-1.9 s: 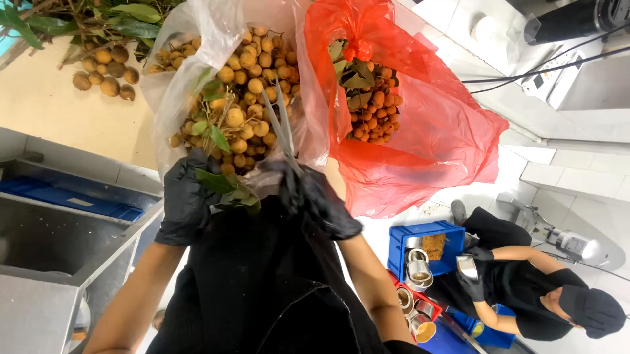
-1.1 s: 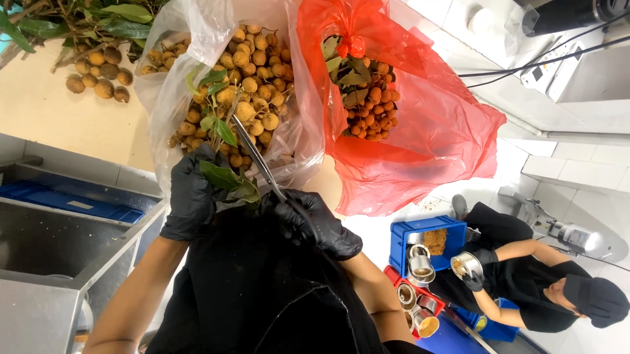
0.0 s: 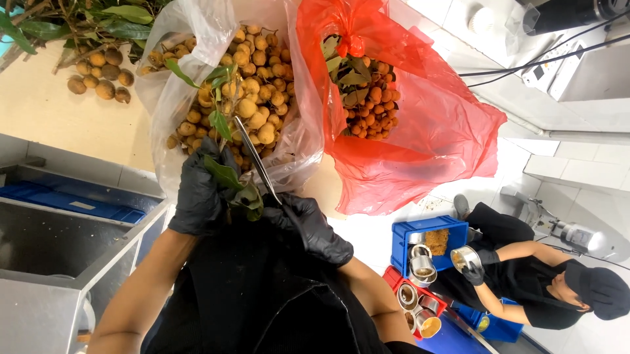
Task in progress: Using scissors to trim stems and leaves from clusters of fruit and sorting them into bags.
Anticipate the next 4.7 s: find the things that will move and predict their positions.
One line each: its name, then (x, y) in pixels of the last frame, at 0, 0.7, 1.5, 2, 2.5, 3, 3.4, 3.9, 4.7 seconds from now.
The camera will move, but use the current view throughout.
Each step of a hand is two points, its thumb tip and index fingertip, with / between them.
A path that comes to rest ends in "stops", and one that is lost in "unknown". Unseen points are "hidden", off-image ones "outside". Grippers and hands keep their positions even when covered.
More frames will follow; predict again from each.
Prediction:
metal scissors with black handles: (266, 179) (269, 181) (272, 180) (278, 179) (272, 186) (263, 182) (260, 188) (266, 179) (287, 178)
leafy longan branch: (222, 141) (214, 143) (225, 150) (215, 158) (205, 153) (210, 154) (215, 154) (231, 160) (240, 160)
left hand: (206, 141)/(226, 157) (200, 139)/(212, 155) (211, 152)/(216, 176) (204, 155)/(210, 169) (195, 138)/(195, 162) (200, 149)/(203, 167) (201, 141)/(211, 159) (216, 159)/(232, 166) (237, 167)/(241, 182)
right hand: (267, 213)/(262, 210) (288, 208)/(260, 204) (291, 214)/(278, 218) (300, 207)/(263, 194) (293, 215)/(263, 203) (276, 207)/(256, 204) (262, 218)/(258, 220) (271, 196)/(253, 200) (306, 203)/(271, 200)

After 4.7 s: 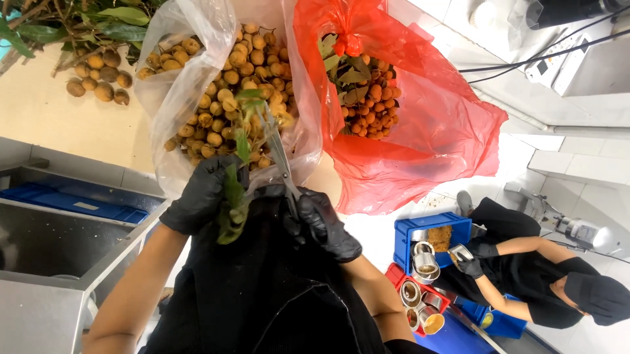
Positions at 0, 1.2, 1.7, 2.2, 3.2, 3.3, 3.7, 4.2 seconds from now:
metal scissors with black handles: (285, 175) (302, 181) (290, 177) (286, 177) (319, 145) (324, 148) (317, 142) (307, 127)
round tan longan fruit: hidden hidden hidden (215, 127) (268, 181) (271, 186) (267, 177) (153, 119)
left hand: (236, 165)/(240, 179) outside (208, 130)/(204, 106) (225, 135)/(218, 117) (274, 199)/(279, 163) (280, 206)/(288, 168) (278, 193)/(283, 167) (168, 133)/(157, 108)
right hand: (305, 200)/(270, 198) (308, 197)/(281, 190) (296, 198)/(277, 197) (292, 195)/(265, 190) (288, 181)/(290, 137) (293, 185)/(292, 138) (286, 168)/(290, 133) (275, 155)/(283, 132)

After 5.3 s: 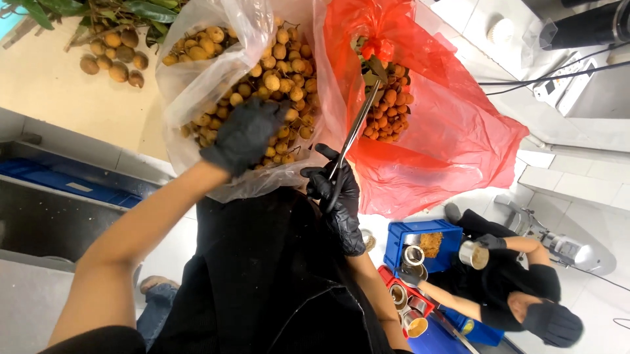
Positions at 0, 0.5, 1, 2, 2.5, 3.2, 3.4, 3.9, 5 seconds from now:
metal scissors with black handles: (346, 148) (350, 153) (347, 153) (363, 170) (322, 185) (343, 157) (345, 155) (352, 156) (347, 157)
round tan longan fruit: hidden (293, 136) (299, 161) (284, 182) hidden hidden hidden hidden hidden
left hand: (279, 127)/(291, 106) (295, 144)/(305, 124) (300, 171)/(317, 146) (270, 168)/(279, 158) (287, 183)/(298, 176) (263, 109)/(268, 76) (293, 136)/(309, 108) (280, 133)/(265, 125) (265, 66)/(275, 74)
right hand: (315, 175)/(320, 150) (319, 180)/(324, 153) (315, 181)/(324, 155) (332, 189)/(339, 171) (305, 187)/(312, 173) (314, 183)/(317, 166) stops

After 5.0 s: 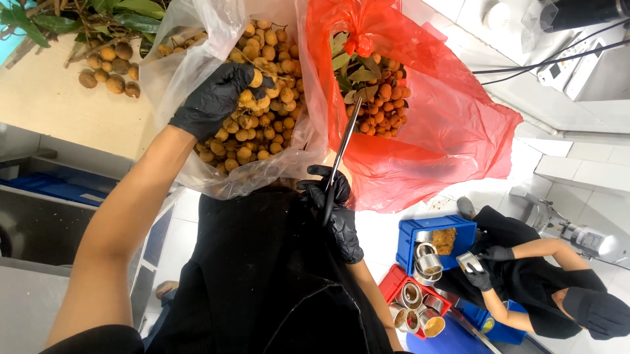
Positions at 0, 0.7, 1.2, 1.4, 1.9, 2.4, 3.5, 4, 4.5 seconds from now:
metal scissors with black handles: (339, 158) (337, 158) (333, 156) (333, 157) (327, 159) (326, 159) (325, 159) stops
left hand: (251, 74)/(263, 81) (272, 100)/(268, 90) (283, 108)/(278, 81) (266, 95)/(265, 83) (249, 147)/(248, 81) (233, 92)/(234, 81) (209, 67)/(214, 60) (178, 54)/(179, 44) (236, 59)/(229, 47)
right hand: (310, 188)/(313, 171) (308, 190)/(310, 171) (306, 191)/(308, 170) (306, 188)/(308, 169) (303, 192)/(303, 171) stops

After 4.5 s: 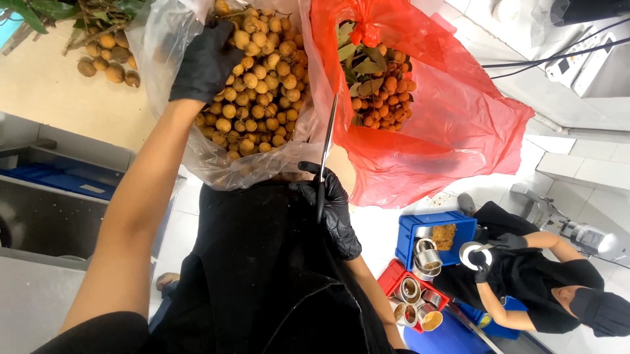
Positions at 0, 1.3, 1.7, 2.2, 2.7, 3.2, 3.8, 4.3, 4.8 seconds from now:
metal scissors with black handles: (325, 155) (323, 156) (321, 155) (318, 156) (321, 153) (320, 155) (352, 128) (349, 132) (351, 125)
round tan longan fruit: hidden (280, 165) (47, 12) hidden hidden hidden hidden hidden hidden
round tan longan fruit: hidden hidden hidden hidden hidden (268, 106) (292, 153) (260, 157) (118, 48)
round tan longan fruit: hidden hidden hidden hidden hidden (275, 127) (294, 174) (297, 174) (298, 159)
left hand: (240, 50)/(232, 37) (280, 173)/(280, 167) (33, 17)/(59, 18) (91, 48)/(85, 40) (254, 84)/(254, 55) (268, 117)/(278, 97) (288, 168)/(304, 145) (252, 164)/(272, 151) (132, 59)/(118, 43)
right hand: (302, 188)/(303, 165) (302, 190)/(305, 166) (299, 189)/(299, 168) (298, 190)/(297, 168) (299, 191)/(300, 168) (297, 190)/(299, 168) (300, 164)/(321, 134) (309, 161)/(324, 132) (336, 135)/(325, 122)

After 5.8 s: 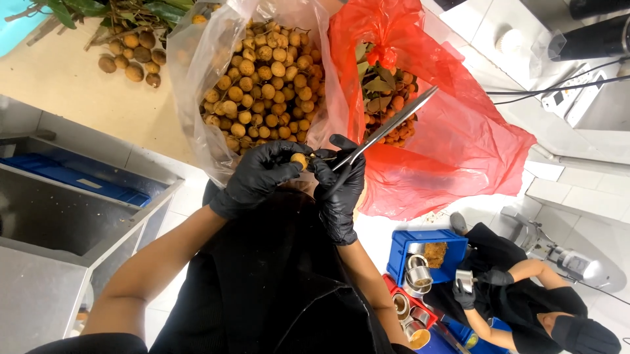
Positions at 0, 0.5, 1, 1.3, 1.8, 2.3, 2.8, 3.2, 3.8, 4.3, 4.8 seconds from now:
metal scissors with black handles: (362, 148) (365, 150) (362, 156) (358, 156) (354, 154) (348, 155) stops
left hand: (298, 167)/(307, 155) (289, 150)/(300, 124) (276, 81)/(268, 58) (283, 93)/(295, 81) (252, 96)/(244, 52) (241, 106)/(251, 94) (257, 102)/(255, 86) (270, 118)/(271, 105) (265, 99)/(252, 75) (276, 78)/(272, 88) (282, 86)/(287, 75)
right hand: (320, 165)/(339, 142) (321, 163)/(345, 143) (322, 172)/(340, 150) (317, 172)/(335, 152) (317, 175)/(330, 152) (313, 177)/(324, 155) stops

